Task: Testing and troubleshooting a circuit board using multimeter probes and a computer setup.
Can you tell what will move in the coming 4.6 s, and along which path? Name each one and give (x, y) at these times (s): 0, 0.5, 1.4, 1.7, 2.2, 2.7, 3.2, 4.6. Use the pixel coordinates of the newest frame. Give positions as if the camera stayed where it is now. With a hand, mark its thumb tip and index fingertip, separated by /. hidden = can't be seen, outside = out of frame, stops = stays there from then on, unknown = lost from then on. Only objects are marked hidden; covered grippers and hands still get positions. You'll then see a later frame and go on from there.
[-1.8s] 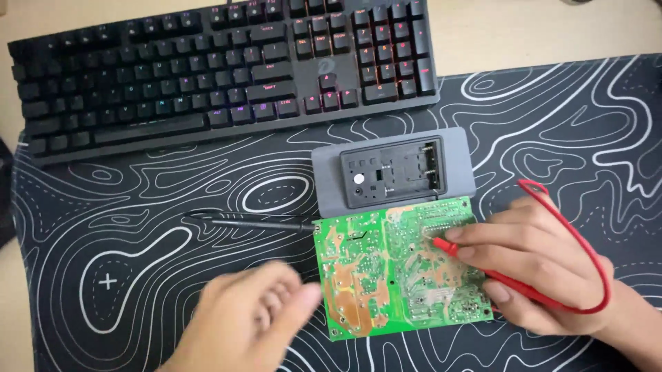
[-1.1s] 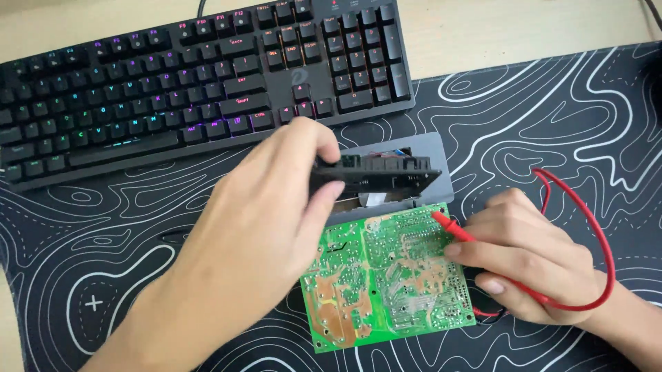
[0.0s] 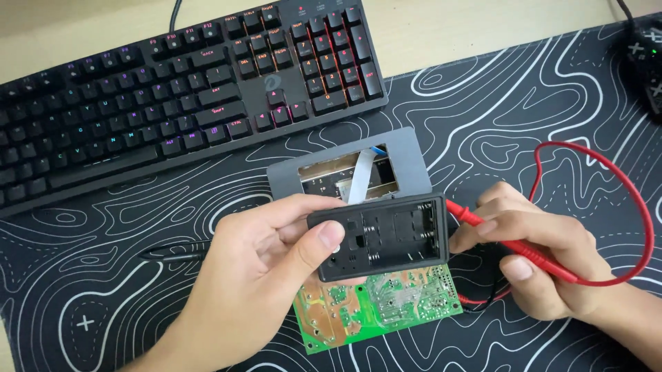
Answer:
black battery holder module: (379, 238) (372, 246) (372, 250) (372, 249) stops
red multimeter probe: (511, 242) (521, 252) (501, 255) (505, 255) (504, 257) (505, 260) (507, 260) (502, 265)
left hand: (338, 232)/(356, 212) (349, 239)/(353, 227) (357, 249)/(355, 244) (359, 251)/(355, 248) (362, 253)/(357, 249) stops
right hand: (510, 264)/(477, 235) (520, 278)/(496, 248) (499, 273)/(465, 248) (505, 273)/(459, 251) (503, 276)/(464, 261) (505, 279)/(465, 263) (509, 278)/(468, 264) (505, 280)/(475, 267)

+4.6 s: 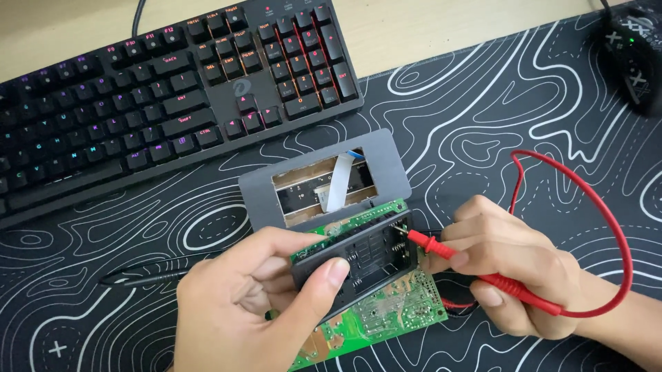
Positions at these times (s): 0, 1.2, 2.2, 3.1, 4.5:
black battery holder module: (355, 260) (356, 258) (332, 191) (323, 183) (323, 182)
green circuit board: (363, 306) (363, 306) (363, 306) (363, 306) (351, 286)
red multimeter probe: (483, 272) (481, 202) (504, 184) (483, 185) (439, 257)
black multimeter probe: (153, 280) (153, 280) (153, 280) hidden (203, 270)
left hand: (341, 267)/(336, 260) (334, 259)/(333, 245) (318, 196)/(310, 171) (263, 168)/(271, 179) (263, 289)/(273, 304)
right hand: (486, 289)/(456, 274) (500, 201)/(466, 204) (516, 190)/(488, 181) (494, 193)/(469, 183) (441, 269)/(411, 246)

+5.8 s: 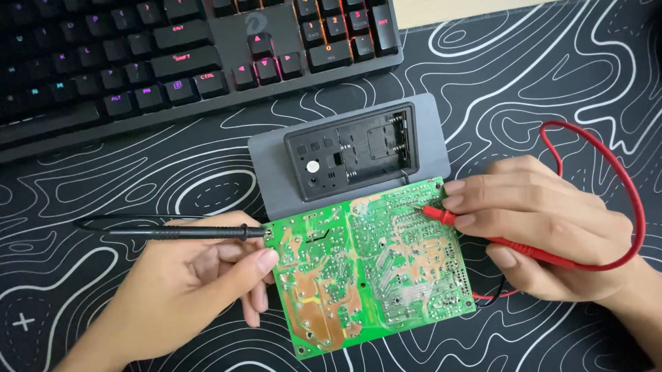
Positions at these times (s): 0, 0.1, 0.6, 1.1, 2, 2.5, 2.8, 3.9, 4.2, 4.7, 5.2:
red multimeter probe: (494, 238) (497, 238) (507, 237) (512, 237) (516, 228) (516, 236) (520, 237) (514, 245) (521, 245) (531, 244) (496, 260)
black multimeter probe: (188, 232) (186, 234) (185, 234) (183, 237) (178, 240) (176, 243) stops
right hand: (497, 247)/(463, 227) (500, 246)/(465, 224) (501, 245)/(472, 222) (505, 240)/(476, 220) (514, 232)/(484, 213) (519, 242)/(480, 220) (519, 240)/(487, 219) (521, 249)/(477, 231) (526, 248)/(483, 233) (531, 245)/(489, 235) (494, 270)/(462, 245)

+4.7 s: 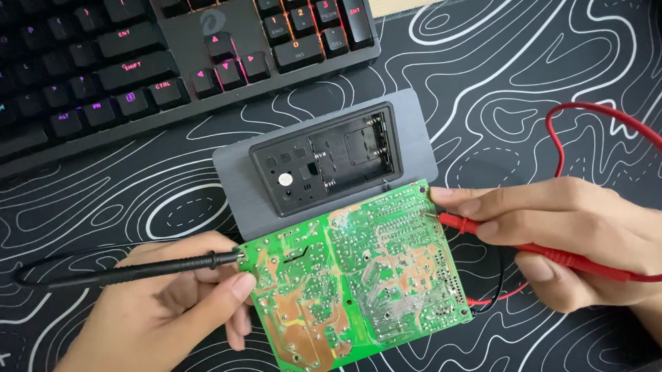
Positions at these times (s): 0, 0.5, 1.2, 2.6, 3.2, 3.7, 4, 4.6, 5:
red multimeter probe: (528, 246) (489, 271) (497, 266) (552, 282) (501, 282) (543, 238) (524, 202) (556, 266) (549, 278)
black multimeter probe: (145, 271) (147, 273) (146, 278) (149, 278) (142, 282) (143, 286) (145, 290) (147, 287) (151, 285)
left hand: (250, 278)/(252, 294) (252, 279)/(253, 294) (253, 281)/(250, 301) (235, 247)/(249, 298) (245, 253)/(258, 281) stops
right hand: (527, 247)/(483, 237) (488, 282)/(452, 254) (489, 271)/(455, 250) (505, 286)/(479, 261) (443, 282)/(432, 256) (447, 247)/(514, 260) (457, 238)/(476, 237) (459, 272)/(493, 272) (449, 285)/(469, 279)

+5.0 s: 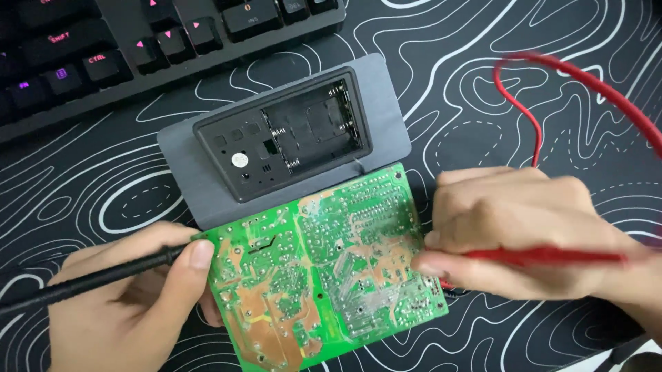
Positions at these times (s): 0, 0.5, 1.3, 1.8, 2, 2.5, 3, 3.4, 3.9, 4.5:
green circuit board: (325, 273) (314, 280) (324, 259) stops
red multimeter probe: (525, 256) (577, 226) (568, 245) (555, 269) (552, 272) (552, 278) (553, 279) (529, 285) (496, 329) (549, 270)
black multimeter probe: (93, 281) (85, 280) (69, 288) (75, 291) (76, 289) (80, 289) (82, 291) (83, 287) stops
left hand: (207, 242)/(220, 272) (196, 246)/(205, 247) (197, 249)/(206, 241) (199, 245)/(215, 249) (197, 243)/(211, 247) (196, 248)/(201, 237) (198, 249)/(201, 238) (196, 246)/(210, 249) (202, 246)/(220, 258) (201, 243)/(218, 249)
right hand: (420, 268)/(441, 261) (490, 240)/(464, 204) (516, 250)/(482, 205) (470, 273)/(465, 265) (463, 271)/(469, 271) (460, 279)/(468, 278) (471, 275)/(468, 275) (430, 290)/(438, 264) (416, 307)/(423, 281) (465, 277)/(447, 262)

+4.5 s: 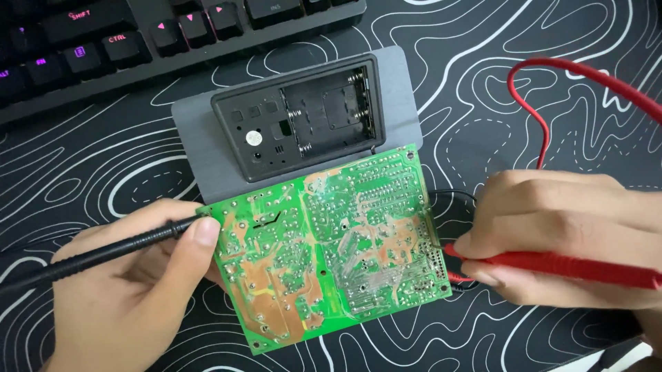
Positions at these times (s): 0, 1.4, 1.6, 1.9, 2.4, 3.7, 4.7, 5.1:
red multimeter probe: (553, 263) (552, 291) (537, 297) (547, 296) (528, 284) (537, 281) (533, 295) (534, 299)
right hand: (469, 269)/(451, 255) (452, 272)/(456, 266) (447, 284)/(440, 258) (454, 284)/(440, 263) (444, 279)/(442, 255) (455, 270)/(461, 260) (453, 280)/(456, 272) (447, 279)/(452, 275)

